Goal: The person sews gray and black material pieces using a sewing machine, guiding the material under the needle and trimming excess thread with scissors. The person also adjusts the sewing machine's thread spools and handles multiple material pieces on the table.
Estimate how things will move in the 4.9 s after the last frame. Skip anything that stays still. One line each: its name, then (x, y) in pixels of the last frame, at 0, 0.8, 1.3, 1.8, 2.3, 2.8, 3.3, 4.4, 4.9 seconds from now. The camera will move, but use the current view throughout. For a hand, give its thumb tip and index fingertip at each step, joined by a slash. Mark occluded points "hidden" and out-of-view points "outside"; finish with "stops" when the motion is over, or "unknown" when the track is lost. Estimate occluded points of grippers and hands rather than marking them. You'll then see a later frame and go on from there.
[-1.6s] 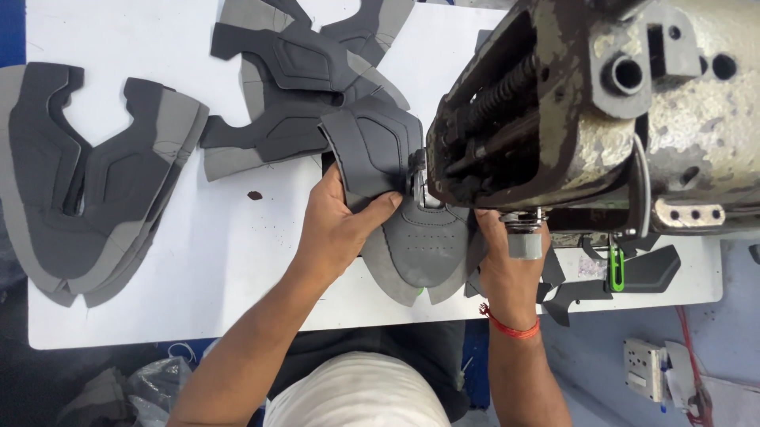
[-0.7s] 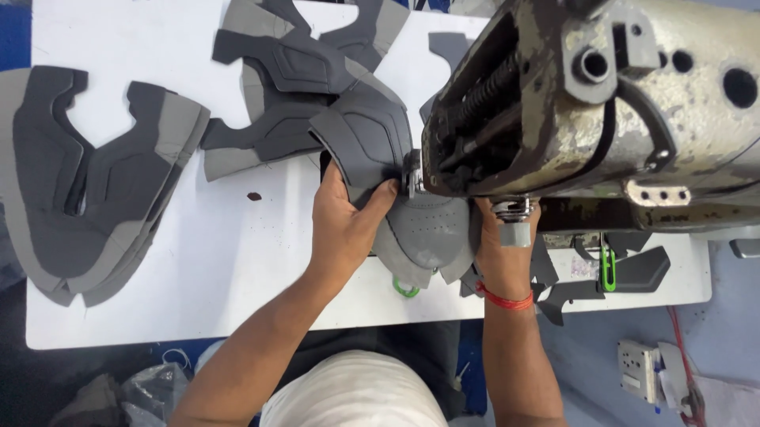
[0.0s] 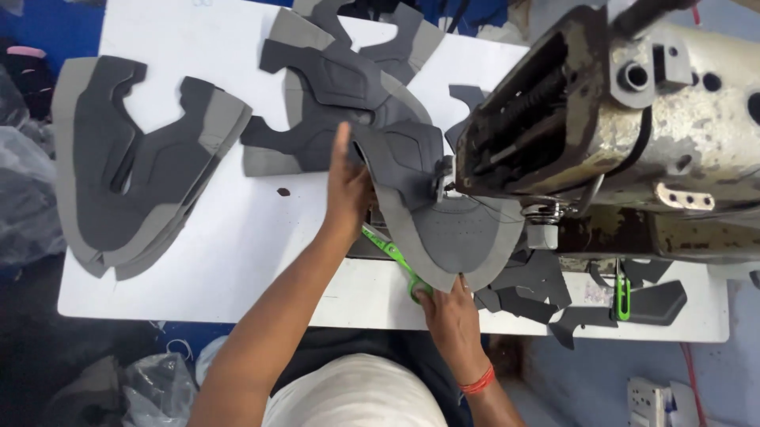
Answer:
green-handled scissors: (395, 255) (398, 287) (393, 309) (337, 264) (397, 265) stops
gray and black shoe upper: (439, 208) (443, 212) (445, 212) (445, 212) (445, 212) (449, 212) (428, 194) (406, 145) (408, 143)
gray and black shoe upper: (332, 107) (308, 166) (308, 187) (313, 187) (319, 101) (315, 95) stops
left hand: (371, 158)/(351, 127) (334, 224)/(306, 205) (301, 218)/(261, 178) (309, 239)/(278, 201) (286, 167)/(267, 145) (407, 164)/(402, 196) (430, 210)/(435, 216) (425, 189)/(428, 197) (378, 349)/(376, 343)
right hand: (419, 295)/(426, 290) (405, 329)/(415, 329) (390, 364)/(404, 362) (333, 314)/(354, 316) (405, 301)/(419, 290) (444, 298)/(481, 253) (489, 238)/(501, 211) (468, 282)/(463, 276) (499, 338)/(500, 327)

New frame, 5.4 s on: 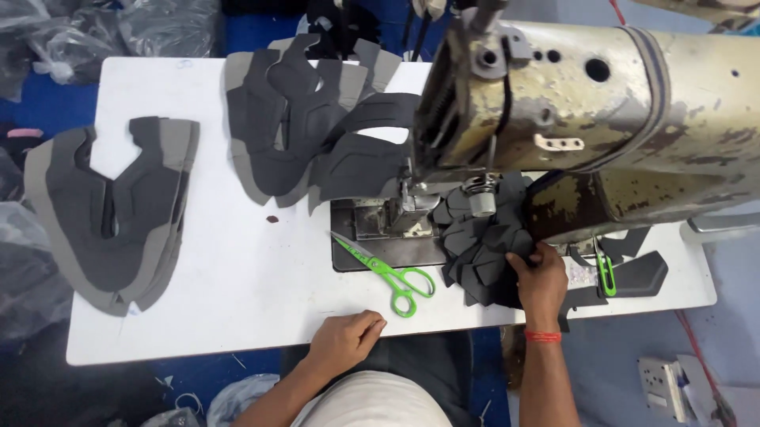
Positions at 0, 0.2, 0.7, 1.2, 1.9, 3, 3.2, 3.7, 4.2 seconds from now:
gray and black shoe upper: (110, 222) (110, 222) (110, 222) (152, 229) (104, 253) (412, 290) (412, 290) (413, 293) (416, 303)
small black overlay panel: (520, 247) (521, 247) (552, 269) (515, 287) (355, 356) (424, 315) (402, 307) (393, 309) (378, 311)
left hand: (383, 325)/(379, 323) (382, 325)/(377, 325) (297, 284)/(295, 277) (134, 244)/(75, 247) (67, 273)/(63, 253) (378, 323)/(382, 310) (372, 321)/(382, 320) (378, 331)/(381, 323) (375, 341)/(376, 314)
right hand: (507, 258)/(536, 247) (511, 255)/(539, 248) (568, 268)/(576, 267) (529, 298)/(531, 289) (377, 370)/(369, 359) (446, 355)/(448, 331) (407, 353)/(406, 326) (398, 357)/(398, 328) (433, 339)/(422, 317)

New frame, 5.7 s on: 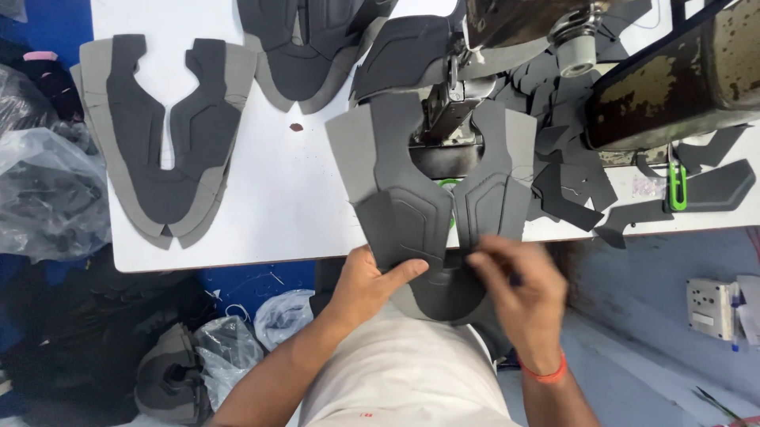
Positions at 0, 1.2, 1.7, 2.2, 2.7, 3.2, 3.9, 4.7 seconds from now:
gray and black shoe upper: (445, 213) (452, 209) (451, 208) (451, 209) (450, 209) (443, 205) (502, 218) (502, 218)
small black overlay panel: (404, 228) (398, 218) (397, 217) (397, 217) (396, 218) (400, 223) (481, 233) (479, 228)
left hand: (423, 268)/(422, 256) (422, 255)/(419, 244) (422, 257)/(418, 244) (423, 258)/(418, 245) (419, 254)/(414, 242) (420, 264)/(418, 250) (478, 279)/(473, 251) (475, 222)/(453, 206)
right hand: (474, 261)/(486, 236) (502, 249)/(512, 215) (501, 249)/(512, 215) (501, 249)/(511, 214) (498, 249)/(509, 214) (494, 252)/(504, 223) (500, 277)/(507, 256) (492, 273)/(499, 251)

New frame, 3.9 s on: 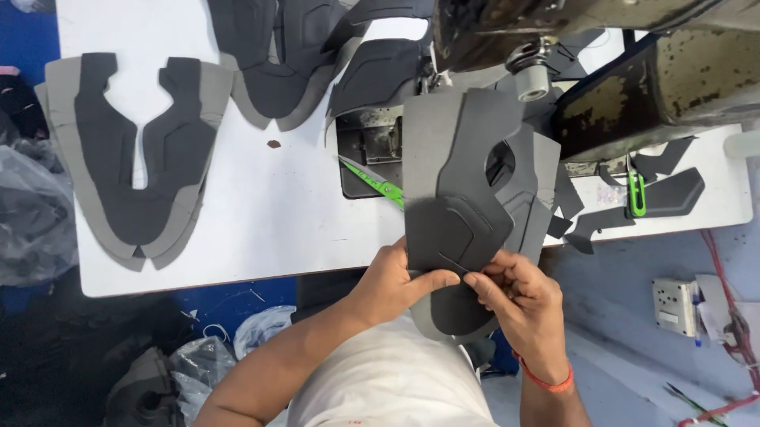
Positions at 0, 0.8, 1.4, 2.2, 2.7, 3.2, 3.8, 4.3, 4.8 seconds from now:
gray and black shoe upper: (473, 219) (472, 219) (463, 216) (454, 203) (452, 193) (441, 178) (438, 143) (437, 137) (432, 113)
small black overlay panel: (454, 235) (452, 230) (446, 226) (441, 213) (439, 202) (435, 170) (433, 135) (434, 130) (430, 104)
left hand: (452, 280)/(447, 253) (446, 224)/(425, 210) (427, 213)/(399, 227) (415, 189)/(385, 215) (413, 174)/(393, 201) (409, 134)/(391, 166) (410, 108)/(396, 124) (417, 126)/(389, 99) (419, 115)/(384, 87)
right hand: (473, 277)/(479, 256) (466, 273)/(472, 252) (464, 269)/(471, 243) (462, 264)/(468, 240) (459, 258)/(466, 235) (455, 221)/(481, 163) (456, 186)/(485, 120) (456, 174)/(484, 113) (454, 136)/(476, 86)

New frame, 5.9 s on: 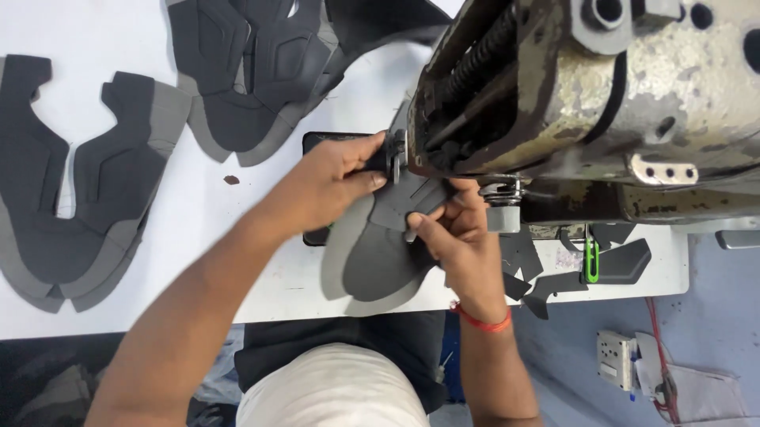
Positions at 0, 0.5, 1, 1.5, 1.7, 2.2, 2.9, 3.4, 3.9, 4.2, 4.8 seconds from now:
gray and black shoe upper: (401, 202) (391, 201) (379, 204) (377, 193) (381, 187) (388, 183) (395, 190) (399, 169) (401, 169) (399, 164) (398, 156)
small black overlay panel: (410, 196) (415, 186) (405, 185) (399, 167) (393, 148) (389, 132) (394, 119) (362, 123) stops
left hand: (384, 178)/(392, 134) (390, 205)/(389, 142) (378, 212)/(391, 144) (375, 191)/(395, 135) (377, 177)/(395, 119) (383, 163)/(391, 102) (386, 154)/(396, 126) (380, 183)/(372, 137) (382, 181)/(364, 134) (385, 179)/(365, 131) (299, 139)/(279, 113)
right hand: (416, 218)/(436, 170) (404, 208)/(429, 172) (421, 196)/(423, 169) (418, 182)/(419, 183) (427, 172)/(426, 179) (422, 244)/(374, 270) (396, 245)/(383, 239) (470, 214)/(476, 207) (461, 210)/(478, 224) (462, 203)/(478, 207) (402, 265)/(406, 250)

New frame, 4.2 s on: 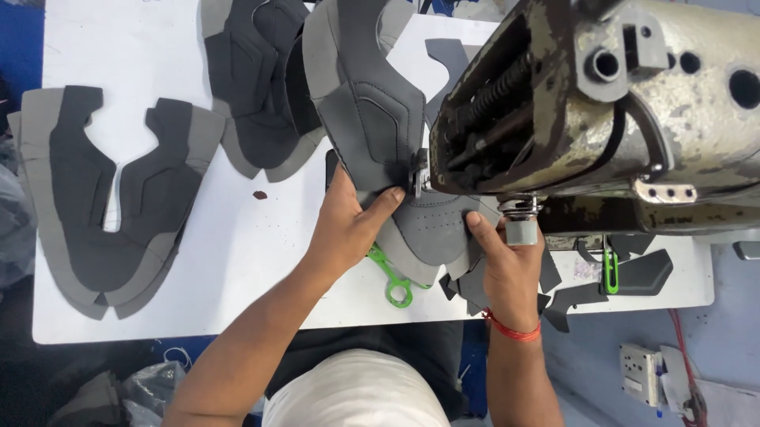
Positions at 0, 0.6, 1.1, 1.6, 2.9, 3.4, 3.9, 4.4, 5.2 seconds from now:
green-handled scissors: (380, 259) (380, 259) (375, 257) (364, 292) (325, 274) (376, 252) stops
gray and black shoe upper: (299, 83) (299, 83) (290, 60) (214, 72) (169, 125) (317, 52) stops
gray and black shoe upper: (413, 178) (412, 170) (412, 170) (412, 170) (412, 170) (406, 186) (393, 188) (386, 172) (339, 188)
small black overlay panel: (373, 140) (377, 141) (377, 141) (377, 141) (377, 141) (365, 161) (354, 177) (355, 165) (341, 171)
left hand: (400, 193)/(381, 147) (320, 155)/(303, 131) (313, 77)/(284, 44) (203, 89)/(189, 49) (155, 190)/(91, 159) (367, 184)/(384, 213) (394, 193)/(397, 195) (398, 169)/(402, 179) (387, 155)/(387, 162)
right hand: (474, 216)/(490, 220) (415, 276)/(418, 260) (393, 300)/(409, 291) (375, 327)/(391, 320) (323, 325)/(350, 319) (409, 300)/(434, 268) (451, 237)/(479, 196) (459, 197)/(460, 187) (459, 317)/(462, 302)

